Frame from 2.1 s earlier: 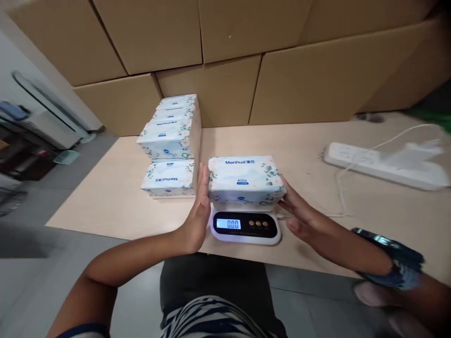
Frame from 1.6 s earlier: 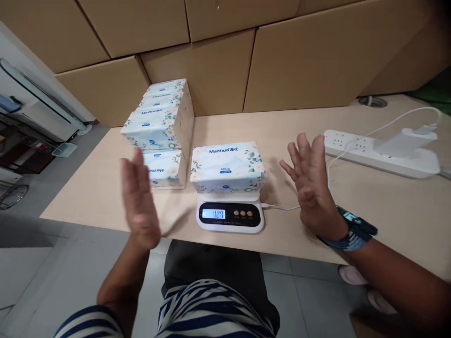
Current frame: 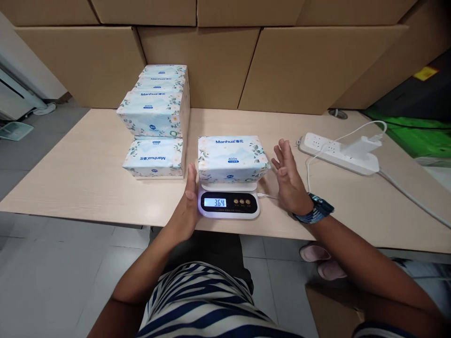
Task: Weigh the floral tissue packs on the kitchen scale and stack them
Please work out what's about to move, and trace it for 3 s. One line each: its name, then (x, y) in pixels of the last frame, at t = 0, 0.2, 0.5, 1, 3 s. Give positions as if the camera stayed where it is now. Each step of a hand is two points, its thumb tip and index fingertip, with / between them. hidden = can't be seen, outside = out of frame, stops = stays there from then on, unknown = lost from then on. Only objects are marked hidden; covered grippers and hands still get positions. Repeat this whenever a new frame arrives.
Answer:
floral tissue pack: (232, 159) (232, 159) (232, 159) (285, 156) (257, 109)
right hand: (279, 170)/(286, 139) (281, 165)/(288, 137) (295, 165)/(290, 137) (298, 167)/(309, 142) (159, 168)/(175, 150)

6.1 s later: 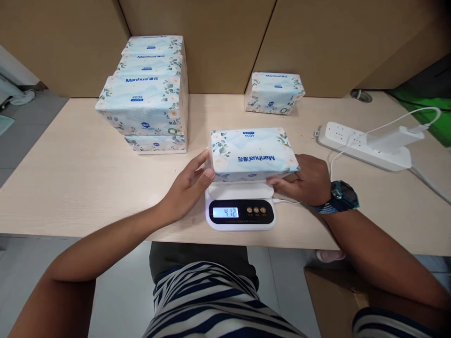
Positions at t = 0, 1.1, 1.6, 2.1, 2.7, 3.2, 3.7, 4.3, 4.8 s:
floral tissue pack: (252, 155) (252, 153) (411, 21) (284, 65) stops
floral tissue pack: (140, 103) (140, 103) (140, 103) (140, 103) (140, 103) (140, 103) (133, 112) (255, 147) (247, 151)
right hand: (262, 181)/(277, 177) (276, 178)/(286, 189) (357, 102)/(360, 113) (286, 85)/(306, 52) (251, 89)/(268, 44) (185, 122)/(194, 76) unknown

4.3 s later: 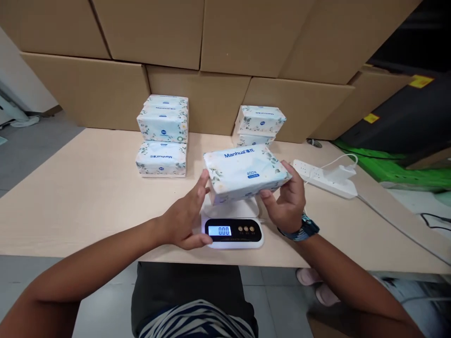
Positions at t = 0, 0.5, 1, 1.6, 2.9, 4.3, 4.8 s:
floral tissue pack: (245, 173) (239, 176) (239, 180) (237, 180) (271, 149) (259, 149) (259, 149)
floral tissue pack: (162, 159) (162, 159) (162, 159) (162, 159) (162, 159) (166, 162) (182, 147)
left hand: (214, 244)/(205, 192) (205, 202)/(208, 170) (201, 197)/(209, 172) (208, 199)/(203, 164) unknown
right hand: (258, 194)/(283, 163) (260, 196)/(259, 178) (262, 195)/(257, 182) (264, 197)/(273, 167) (267, 165)/(268, 146) (199, 172)/(200, 154) (201, 177)/(202, 135)

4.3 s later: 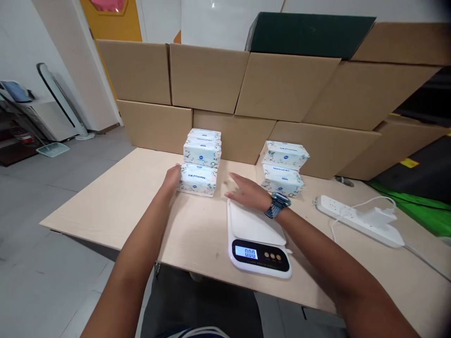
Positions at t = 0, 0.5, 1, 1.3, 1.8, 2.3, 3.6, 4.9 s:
floral tissue pack: (197, 179) (219, 169) (262, 201) (265, 201) (268, 202) stops
left hand: (183, 162)/(182, 166) (187, 149)/(203, 147) (233, 188)/(235, 178) (235, 186)/(239, 179) (236, 190)/(240, 180) (242, 193)/(244, 180) unknown
right hand: (227, 192)/(228, 175) (232, 195)/(236, 161) (277, 217)/(287, 192) (281, 217)/(292, 194) (282, 218)/(292, 194) (283, 219)/(294, 195) (296, 231)/(307, 192) (297, 227)/(305, 192)

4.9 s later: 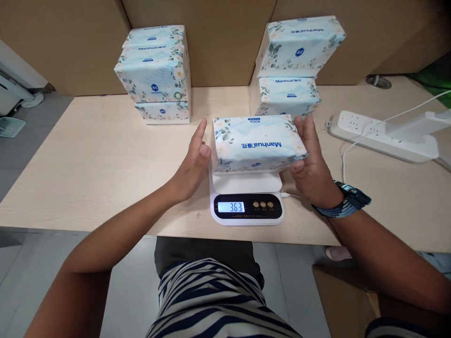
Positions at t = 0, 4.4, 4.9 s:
floral tissue pack: (258, 144) (302, 63) (311, 67)
right hand: (291, 171)/(310, 116) (311, 49)/(309, 41) outside

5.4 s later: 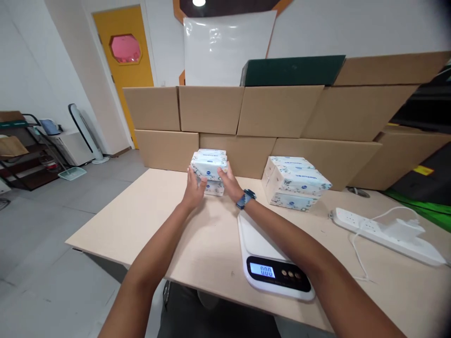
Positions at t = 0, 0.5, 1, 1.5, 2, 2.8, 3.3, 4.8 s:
floral tissue pack: (209, 167) (276, 217) (279, 224) (283, 224) (283, 224) (283, 224) (283, 224) (342, 216)
left hand: (203, 170)/(193, 162) (246, 221)/(249, 227) (250, 209)/(242, 224) (252, 212)/(245, 226) (253, 212)/(245, 226) (253, 211)/(244, 225) (245, 204)/(244, 227) (307, 265)/(296, 189)
right hand: (217, 165)/(215, 153) (324, 236)/(301, 205) (318, 242)/(306, 221) (321, 239)/(311, 220) stops

